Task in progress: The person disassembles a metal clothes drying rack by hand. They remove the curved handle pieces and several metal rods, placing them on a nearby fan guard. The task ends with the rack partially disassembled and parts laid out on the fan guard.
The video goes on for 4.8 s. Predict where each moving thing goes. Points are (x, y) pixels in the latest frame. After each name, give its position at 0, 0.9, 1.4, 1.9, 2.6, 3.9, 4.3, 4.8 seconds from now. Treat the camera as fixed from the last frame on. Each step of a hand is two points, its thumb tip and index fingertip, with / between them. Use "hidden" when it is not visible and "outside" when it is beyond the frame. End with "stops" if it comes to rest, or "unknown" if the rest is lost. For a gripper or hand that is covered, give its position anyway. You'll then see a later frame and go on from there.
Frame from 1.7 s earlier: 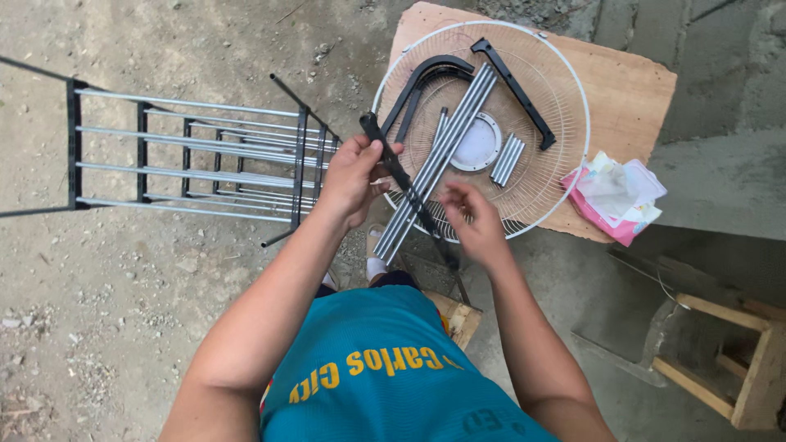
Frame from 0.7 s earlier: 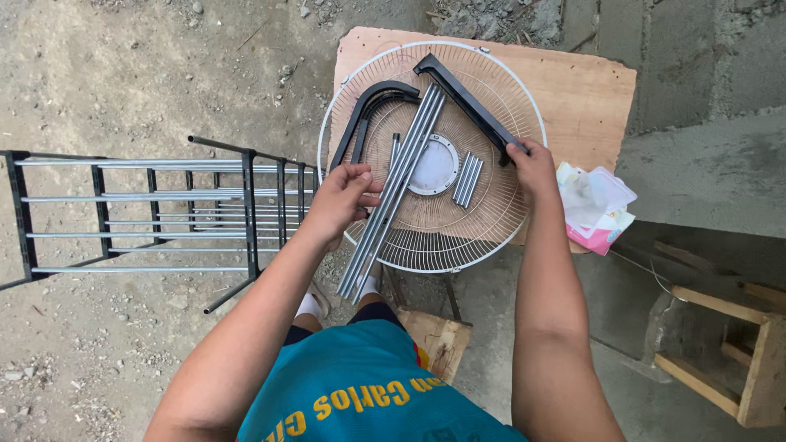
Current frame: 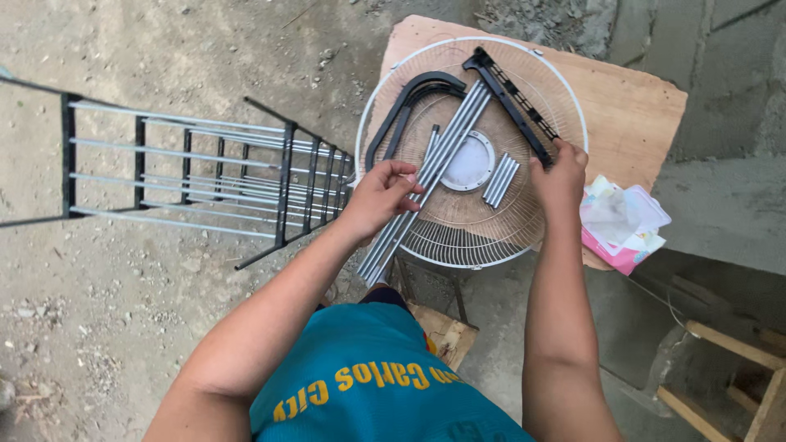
black plastic slotted side bar: (518, 101) (512, 118) stops
short metal rod: (257, 258) (257, 258) (246, 267) (234, 276) (237, 226) (496, 202) (516, 190) (498, 215)
left hand: (411, 176)/(415, 171) (230, 269)/(231, 249) (255, 276)/(260, 266) (245, 271)/(238, 267) (252, 231)/(258, 227) (382, 228)/(379, 212) (368, 224)/(366, 211) (265, 183)/(262, 176)
right hand: (534, 160)/(560, 141) (297, 227)/(303, 216) (290, 247)/(289, 242) (273, 246)/(274, 244) (299, 228)/(298, 213) (483, 216)/(488, 214) (500, 213)/(515, 213) (324, 167)/(332, 151)

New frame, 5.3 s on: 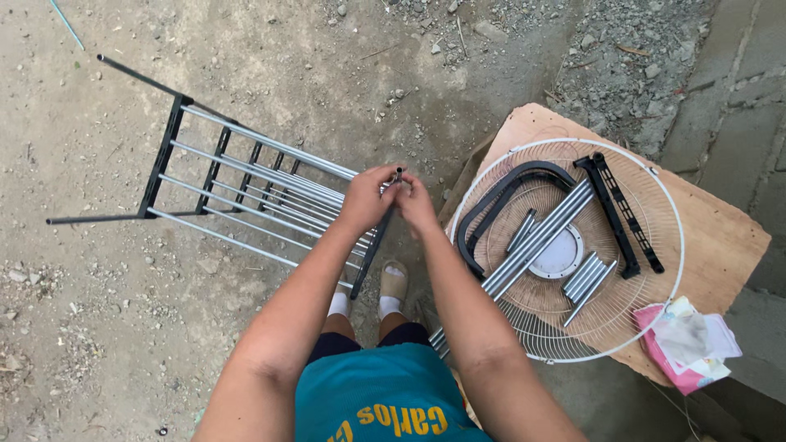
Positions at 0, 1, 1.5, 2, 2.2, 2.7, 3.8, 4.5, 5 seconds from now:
metal rack with black side bars: (270, 196) (174, 208) (123, 218) (118, 226) (119, 237) (100, 253) (278, 215) (301, 229) (301, 229)
short metal rod: (397, 177) (238, 148) (158, 160) (146, 163) (152, 162) (99, 185) (288, 206) (379, 216) (562, 298)
left hand: (396, 186)/(401, 166) (243, 157)/(245, 145) (170, 158)/(165, 158) (168, 164)/(160, 148) (168, 169)/(171, 154) (119, 172)/(119, 178) (298, 193)/(306, 193) (387, 204)/(388, 204) (561, 297)/(557, 268)
right hand: (395, 189)/(396, 175) (278, 172)/(284, 157) (231, 179)/(240, 166) (220, 181)/(231, 167) (220, 179)/(229, 166) (198, 194)/(206, 176) (412, 191)/(420, 176) (430, 213)/(438, 193) (541, 309)/(547, 300)

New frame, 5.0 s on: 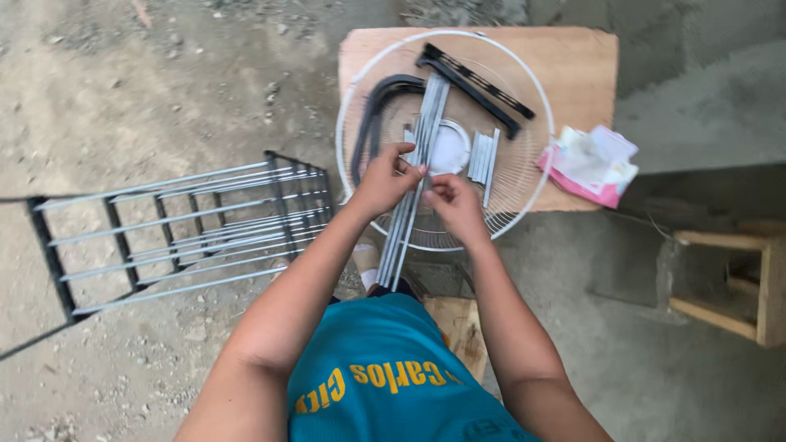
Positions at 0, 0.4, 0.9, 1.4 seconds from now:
short metal rod: (415, 169) (498, 167) (485, 176) (485, 176)
left hand: (422, 171)/(412, 150) (433, 190)/(423, 174) (351, 177)/(347, 164) (77, 239)/(71, 241)
right hand: (428, 195)/(431, 185) (492, 194)/(501, 191) (431, 172)/(442, 156) (153, 222)/(147, 201)

